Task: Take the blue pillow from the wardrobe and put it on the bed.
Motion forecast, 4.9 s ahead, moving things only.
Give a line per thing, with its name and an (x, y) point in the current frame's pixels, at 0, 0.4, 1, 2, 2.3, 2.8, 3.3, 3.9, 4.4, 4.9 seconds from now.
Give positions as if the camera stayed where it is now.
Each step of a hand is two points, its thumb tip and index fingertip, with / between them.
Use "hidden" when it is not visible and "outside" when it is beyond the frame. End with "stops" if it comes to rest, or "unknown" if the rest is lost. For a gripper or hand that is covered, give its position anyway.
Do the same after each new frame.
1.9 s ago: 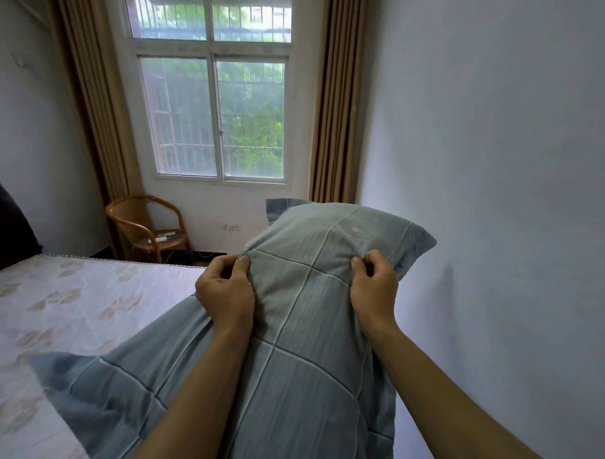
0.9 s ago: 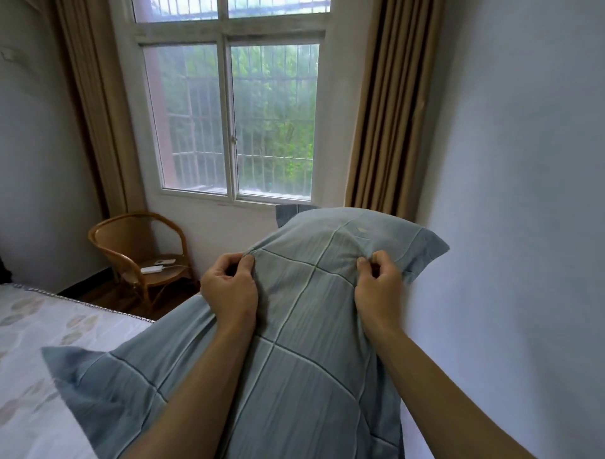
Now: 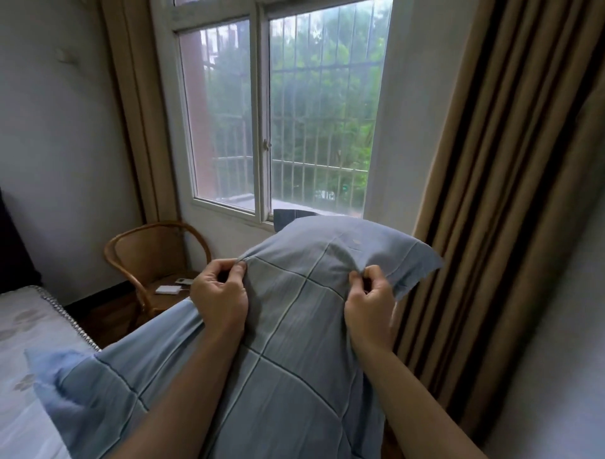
blue checked pillow: (276, 358) (289, 287) (232, 241) (120, 216) (68, 221) (7, 223) outside outside outside outside
left hand: (240, 262)/(245, 263) (252, 225)/(257, 227) (196, 206)/(200, 206) (73, 197)/(78, 194) (12, 206)/(17, 203) outside outside outside outside outside
right hand: (357, 272)/(358, 290) (335, 225)/(339, 234) (255, 195)/(258, 201) (122, 180)/(129, 183) (69, 185)/(76, 188) outside/(10, 189) outside outside outside outside

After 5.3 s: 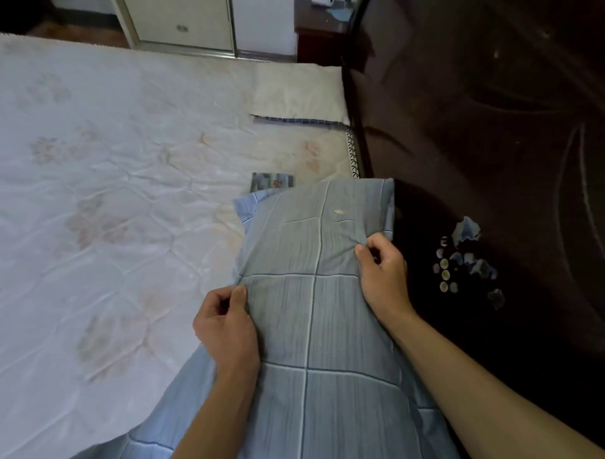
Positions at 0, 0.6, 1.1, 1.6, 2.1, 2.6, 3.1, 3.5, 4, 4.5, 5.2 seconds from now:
blue checked pillow: (307, 352) (335, 319) (346, 325) (354, 325) (352, 320) (353, 310) (352, 318) (352, 330) (354, 336) (360, 331) (356, 330)
left hand: (239, 290)/(244, 292) (290, 302)/(292, 304) (310, 290)/(290, 272) (316, 294)/(300, 280) (296, 289)/(280, 276) (293, 323)/(291, 320) (295, 331)/(292, 324) (289, 346)/(286, 340) (287, 349)/(283, 343) (318, 265)/(320, 261) (388, 229)/(406, 232)
right hand: (360, 245)/(368, 260) (371, 264)/(375, 273) (357, 281)/(398, 252) (362, 278)/(396, 246) (354, 258)/(385, 223) (332, 237)/(367, 201) (330, 243)/(358, 212) (332, 290)/(367, 248) (375, 311)/(414, 278) (389, 342)/(452, 338) (428, 365)/(428, 366)

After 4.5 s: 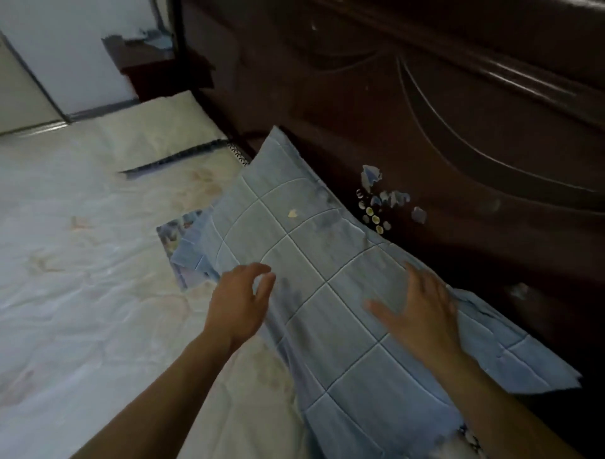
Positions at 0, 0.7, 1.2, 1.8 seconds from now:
left hand: (271, 274)/(271, 269) (312, 208)/(327, 203) (327, 211)/(327, 213) (325, 206)/(327, 206)
right hand: (368, 300)/(409, 264) (405, 298)/(406, 299) (416, 309)/(414, 314) (414, 301)/(414, 298)

